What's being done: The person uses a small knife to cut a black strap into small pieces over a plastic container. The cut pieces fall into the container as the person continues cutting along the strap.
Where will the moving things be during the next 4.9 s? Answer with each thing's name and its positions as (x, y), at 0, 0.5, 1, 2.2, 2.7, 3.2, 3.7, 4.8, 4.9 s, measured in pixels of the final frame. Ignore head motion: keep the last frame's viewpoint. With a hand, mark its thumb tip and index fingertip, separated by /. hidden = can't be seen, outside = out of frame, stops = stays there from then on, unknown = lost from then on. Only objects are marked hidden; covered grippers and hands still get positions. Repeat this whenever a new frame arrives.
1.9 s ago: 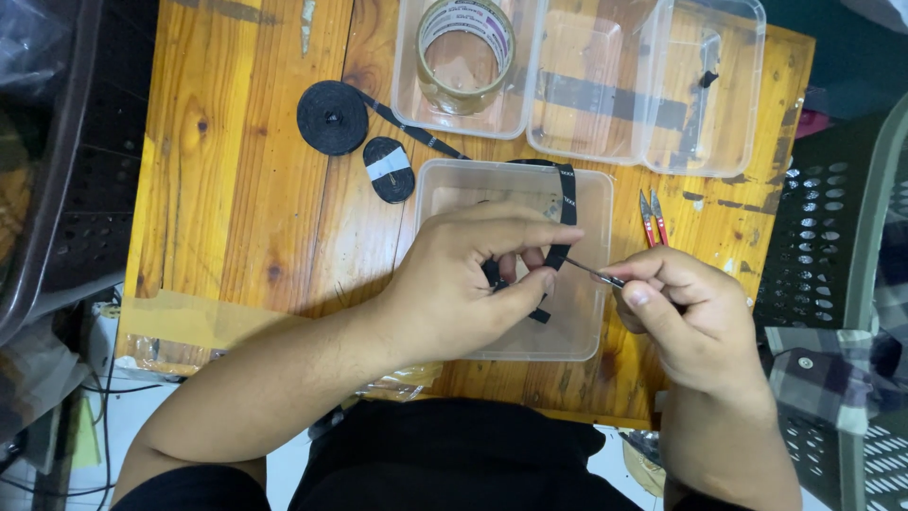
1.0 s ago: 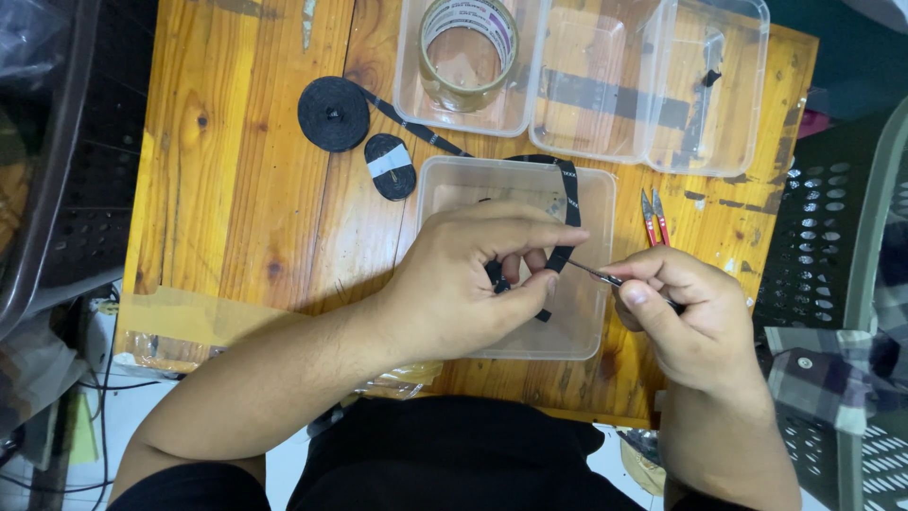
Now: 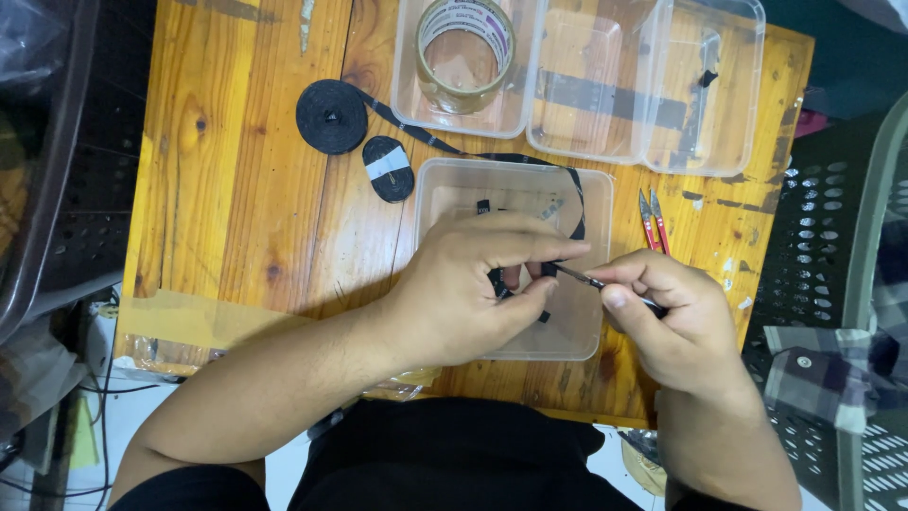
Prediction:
left hand: (556, 278)/(589, 252) (555, 279)/(590, 250) (557, 283)/(593, 255) (549, 274)/(584, 228) stops

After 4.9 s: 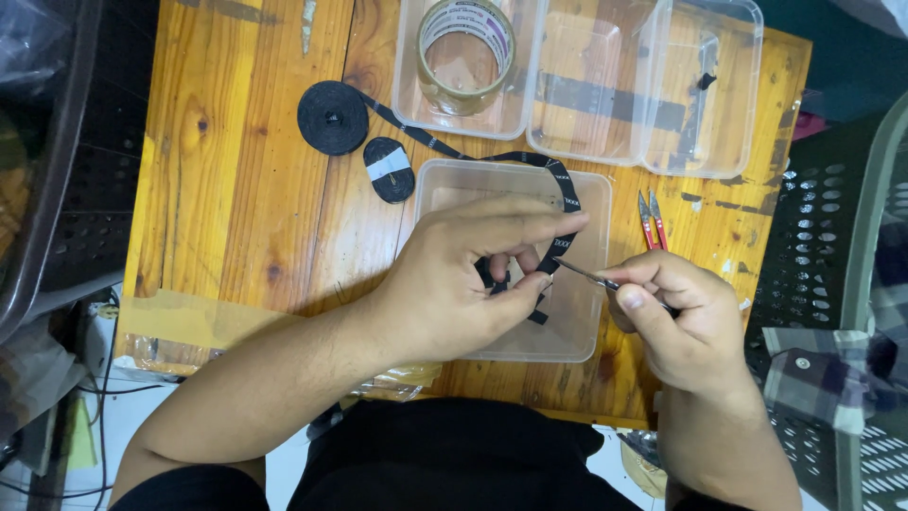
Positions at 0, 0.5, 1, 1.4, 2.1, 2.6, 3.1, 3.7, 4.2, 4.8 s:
small black-handled cutter: (603, 282) (600, 283) (598, 284) (597, 286) (593, 288) (599, 284) (599, 283) (604, 282) (644, 264) (616, 277)
left hand: (548, 273)/(583, 224) (548, 278)/(587, 227) (548, 279)/(587, 230) (551, 283)/(589, 232) (555, 289)/(594, 239) (547, 276)/(581, 219) (546, 281)/(587, 226) (550, 284)/(584, 229) (547, 250)/(569, 247) (553, 265)/(586, 240)
right hand: (624, 292)/(603, 284) (618, 291)/(599, 285) (616, 291)/(600, 281) (611, 292)/(595, 284) (605, 295)/(589, 284) (619, 293)/(597, 287) (620, 291)/(598, 285) (625, 292)/(605, 287) (670, 269)/(641, 265) (637, 286)/(613, 277)

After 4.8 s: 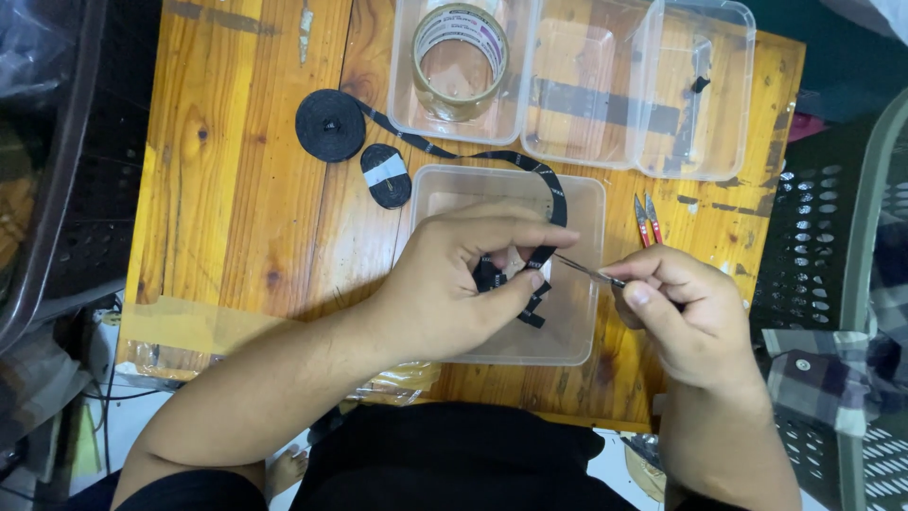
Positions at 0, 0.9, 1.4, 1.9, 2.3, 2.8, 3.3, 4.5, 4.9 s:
small black-handled cutter: (610, 280) (605, 282) (600, 287) (600, 288) (599, 291) (597, 291) (588, 294) (628, 278) (605, 281)
left hand: (546, 269)/(576, 244) (544, 272)/(572, 243) (543, 275)/(575, 244) (542, 277)/(575, 245) (542, 280)/(576, 250) (544, 281)/(580, 250) (551, 293)/(583, 251) (544, 275)/(574, 249) (539, 267)/(567, 243)
right hand: (631, 288)/(608, 280) (626, 289)/(604, 281) (619, 295)/(599, 286) (619, 295)/(601, 287) (618, 298)/(597, 289) (615, 298)/(597, 290) (603, 301)/(589, 291) (649, 283)/(621, 274) (627, 289)/(600, 282)

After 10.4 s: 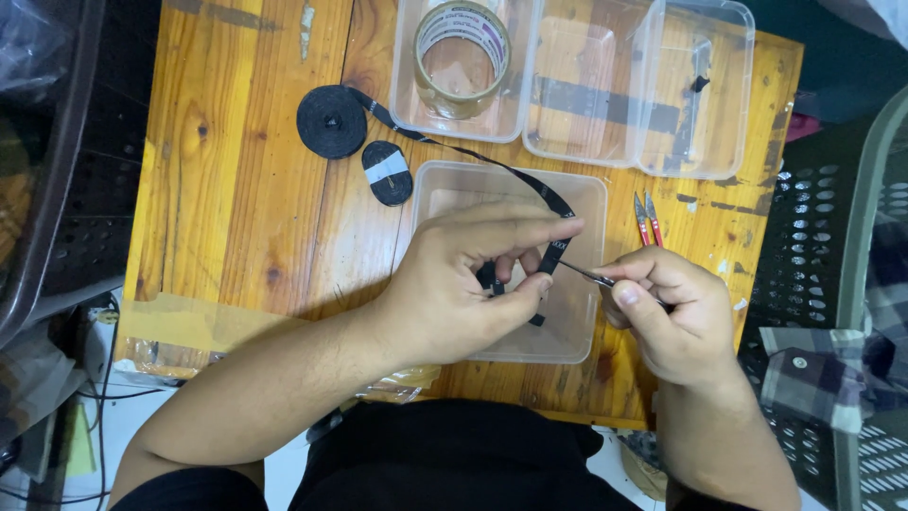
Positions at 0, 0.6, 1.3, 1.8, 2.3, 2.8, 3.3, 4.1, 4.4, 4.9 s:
small black-handled cutter: (600, 280) (599, 281) (597, 282) (593, 285) (621, 288) (652, 251) (653, 257) (604, 282) stops
black printed strap with its roll: (549, 196) (551, 198) (552, 201) (556, 206) (552, 205) (551, 222) (563, 200) (545, 203) stops
left hand: (547, 276)/(579, 230) (545, 275)/(582, 230) (548, 277)/(580, 233) (553, 284)/(587, 237) (526, 266)/(578, 246) (562, 285)/(578, 278) (549, 276)/(584, 235) (551, 273)/(578, 248) stops
right hand: (621, 286)/(598, 281) (618, 289)/(598, 281) (615, 291)/(594, 283) (610, 294)/(591, 283) (643, 296)/(615, 286) (671, 275)/(636, 241) (681, 269)/(632, 243) (625, 290)/(600, 281) stops

